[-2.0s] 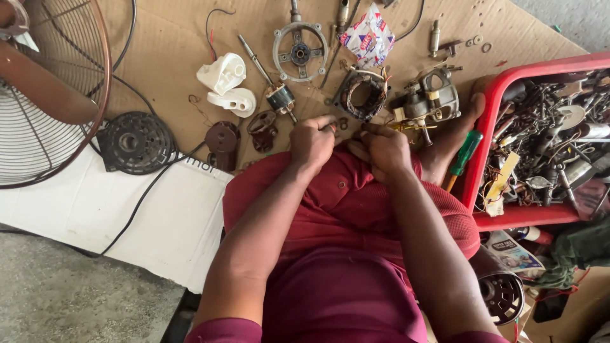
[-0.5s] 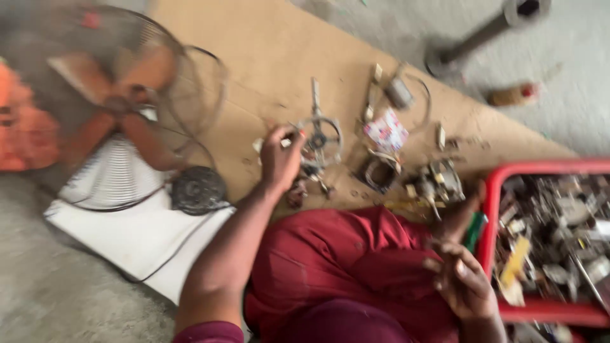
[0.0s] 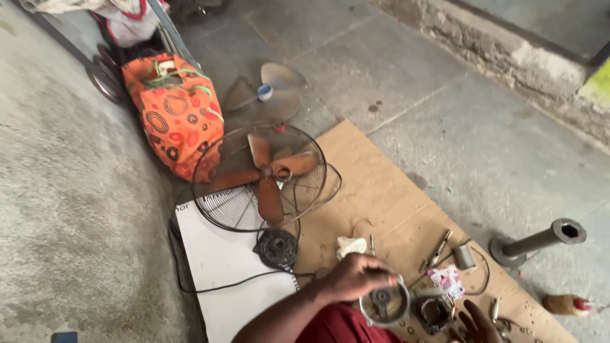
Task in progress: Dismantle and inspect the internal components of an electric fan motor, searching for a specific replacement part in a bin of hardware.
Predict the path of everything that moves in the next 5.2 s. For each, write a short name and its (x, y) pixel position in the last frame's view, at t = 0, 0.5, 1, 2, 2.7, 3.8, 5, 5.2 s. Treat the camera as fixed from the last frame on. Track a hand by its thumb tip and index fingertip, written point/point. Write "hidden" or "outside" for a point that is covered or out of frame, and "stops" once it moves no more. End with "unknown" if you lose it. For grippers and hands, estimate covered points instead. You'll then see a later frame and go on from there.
round metal motor end cover with rod: (384, 299) (397, 327) (438, 287) (515, 342) outside outside (567, 331) (550, 312)
white plastic bracket: (372, 243) (372, 243) (372, 243) (372, 243) (378, 238) (450, 319) (477, 331) (473, 328)
left hand: (391, 283)/(393, 278) (411, 302)/(411, 299) (418, 259)/(433, 252) (383, 214)/(375, 204) (379, 239)/(365, 221) (435, 329)/(440, 310) (472, 341)/(478, 316) (472, 334)/(477, 307)

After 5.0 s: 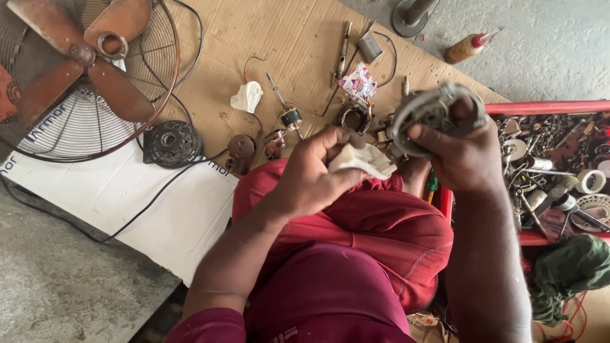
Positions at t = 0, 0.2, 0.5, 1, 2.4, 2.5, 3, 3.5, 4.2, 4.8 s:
round metal motor end cover with rod: (437, 118) (422, 107) (415, 105) (411, 106) (459, 145) (456, 144) (454, 137) (453, 135) (443, 140) (445, 138)
white plastic bracket: (363, 161) (360, 159) (357, 160) (353, 160) (199, 134) stops
left hand: (362, 172)/(362, 145) (362, 165)/(361, 136) (359, 162)/(357, 135) (357, 167)/(355, 142) (354, 135)/(348, 137) (353, 137)/(346, 138) (349, 138)/(347, 139) (332, 120)/(333, 114) (331, 135)/(329, 137) (359, 143)/(362, 141)
right hand: (416, 129)/(422, 99) (414, 118)/(418, 80) (405, 117)/(411, 82) (401, 118)/(411, 76) (468, 149)/(465, 137) (466, 149)/(463, 135) (466, 140)/(456, 125) (461, 139)/(461, 120) (450, 143)/(451, 126) (444, 144)/(453, 131)

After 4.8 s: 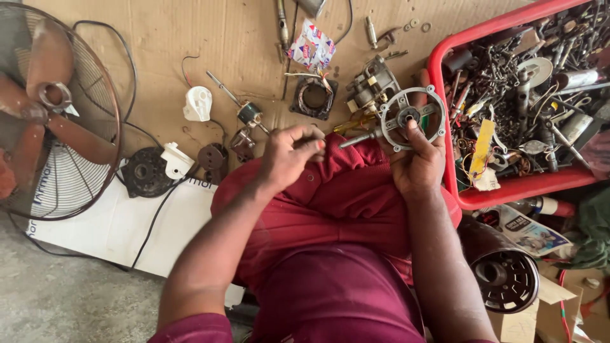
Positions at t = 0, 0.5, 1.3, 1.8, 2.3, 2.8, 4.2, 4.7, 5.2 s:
round metal motor end cover with rod: (412, 118) (408, 125) (406, 127) (403, 128) (401, 129) (409, 127) (403, 128) (399, 129) (407, 126)
left hand: (319, 141)/(322, 138) (329, 156)/(333, 148) (329, 153)/(329, 148) (333, 157)/(334, 150) (347, 148)/(349, 140) (336, 153)/(344, 139) (349, 160)/(348, 144) (352, 162)/(347, 138) (312, 175)/(313, 167)
right hand: (410, 126)/(421, 106) (403, 132)/(415, 108) (397, 134)/(425, 96) (397, 135)/(413, 106) (396, 135)/(410, 106) (400, 134)/(427, 97) (394, 137)/(410, 108) (393, 136)/(408, 110) (400, 133)/(415, 106)

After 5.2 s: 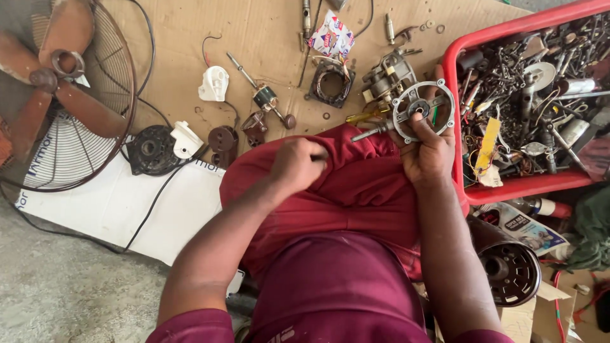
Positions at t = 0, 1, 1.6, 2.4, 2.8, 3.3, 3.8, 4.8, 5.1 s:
left hand: (324, 159)/(326, 151) (345, 145)/(348, 135) (348, 146)/(353, 137) (351, 147)/(353, 137) (352, 144)/(353, 136) (348, 141)/(351, 134) (344, 140)/(349, 140) (355, 142)/(357, 133) (348, 138)/(350, 136)

